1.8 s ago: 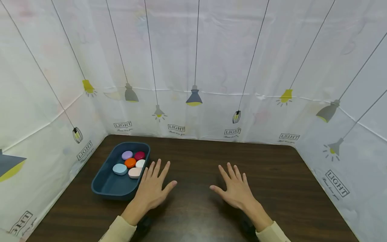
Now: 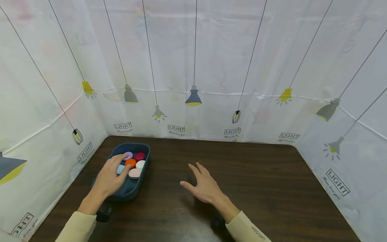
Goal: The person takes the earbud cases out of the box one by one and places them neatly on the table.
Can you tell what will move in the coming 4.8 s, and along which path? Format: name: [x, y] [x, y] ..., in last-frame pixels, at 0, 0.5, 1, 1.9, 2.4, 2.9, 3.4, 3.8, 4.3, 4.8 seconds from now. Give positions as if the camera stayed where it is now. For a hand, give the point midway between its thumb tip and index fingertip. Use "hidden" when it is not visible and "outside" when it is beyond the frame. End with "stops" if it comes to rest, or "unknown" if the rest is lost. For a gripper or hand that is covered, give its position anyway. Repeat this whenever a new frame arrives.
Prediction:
dark blue plastic box: [122, 172] [122, 172] [122, 172] [122, 172] [122, 172] [122, 172] [123, 173] [125, 173] [129, 174] [135, 174]
pale pink earbud case: [135, 173] [135, 173] [135, 173] [135, 173] [135, 173] [135, 173] [136, 174] [139, 175] [143, 175] [149, 176]
light blue earbud case: [121, 169] [121, 169] [121, 169] [121, 169] [121, 169] [121, 170] [122, 171] [123, 171] [127, 172] [133, 172]
round orange earbud case: [131, 163] [131, 163] [131, 163] [131, 163] [131, 163] [131, 164] [132, 164] [133, 164] [137, 165] [143, 166]
left hand: [136, 159] [126, 160] [117, 161] [112, 167] [112, 168] [112, 168] [113, 168] [115, 168] [120, 169] [126, 170]
right hand: [190, 171] [178, 171] [168, 171] [157, 173] [151, 173] [144, 174] [143, 175] [146, 175] [151, 176] [158, 176]

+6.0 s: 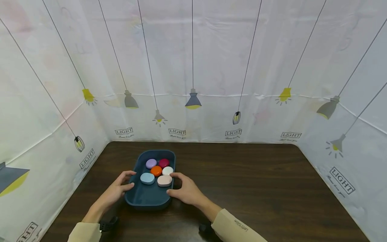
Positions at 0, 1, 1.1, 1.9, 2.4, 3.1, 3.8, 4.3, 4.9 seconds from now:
dark blue plastic box: [151, 179] [161, 179] [161, 179] [169, 179] [174, 180] stops
pale pink earbud case: [164, 180] [174, 180] [174, 180] [182, 180] [187, 182] [187, 182] hidden hidden [182, 180]
light blue earbud case: [148, 178] [156, 178] [157, 177] [164, 178] [170, 179] stops
round orange earbud case: [156, 171] [165, 171] [165, 170] [173, 170] [177, 172] stops
left hand: [142, 176] [150, 175] [151, 175] [159, 176] [165, 177] stops
right hand: [174, 181] [184, 180] [185, 180] [193, 180] [198, 182] [192, 176] [184, 180] [186, 182] [183, 183]

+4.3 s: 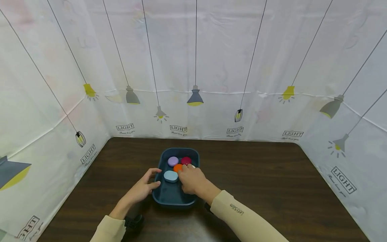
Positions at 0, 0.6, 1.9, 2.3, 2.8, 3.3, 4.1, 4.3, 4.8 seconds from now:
pale pink earbud case: hidden [183, 177] [206, 158] [209, 154] [209, 158] [209, 159] [211, 160] stops
right hand: [187, 180] [184, 180] [208, 156] [212, 154] [211, 157] [212, 158] [207, 155] [203, 155] [188, 162]

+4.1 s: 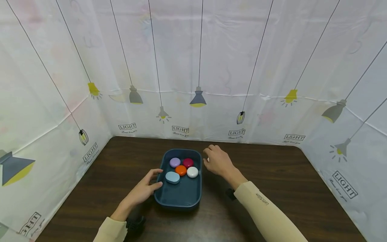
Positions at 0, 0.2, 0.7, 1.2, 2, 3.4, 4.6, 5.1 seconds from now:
light blue earbud case: [172, 177] [172, 177] [172, 177] [172, 177] [171, 180] [186, 174] [218, 152] [226, 153]
right hand: [209, 156] [204, 156] [190, 163] [178, 171] [174, 181] [189, 173] [221, 152] [229, 153]

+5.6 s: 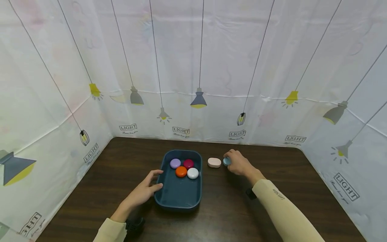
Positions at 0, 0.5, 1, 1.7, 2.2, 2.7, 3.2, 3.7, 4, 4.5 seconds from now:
round orange earbud case: [181, 172] [181, 172] [181, 172] [181, 172] [181, 172] [181, 172] [181, 172] [178, 174] [178, 177] [177, 182]
right hand: [231, 161] [230, 161] [228, 157] [212, 157] [199, 160] [189, 161] [181, 169] [181, 175] [181, 178] [180, 183]

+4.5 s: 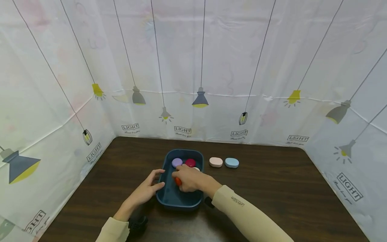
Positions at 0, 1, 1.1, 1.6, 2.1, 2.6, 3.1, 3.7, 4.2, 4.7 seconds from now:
round orange earbud case: [178, 181] [200, 172] [203, 171] [217, 163] [232, 156] [240, 155] [243, 160] [243, 162] [245, 163] [248, 164]
right hand: [182, 183] [202, 174] [205, 173] [218, 164] [232, 156] [240, 155] [245, 163] [245, 161] [236, 155] [222, 155]

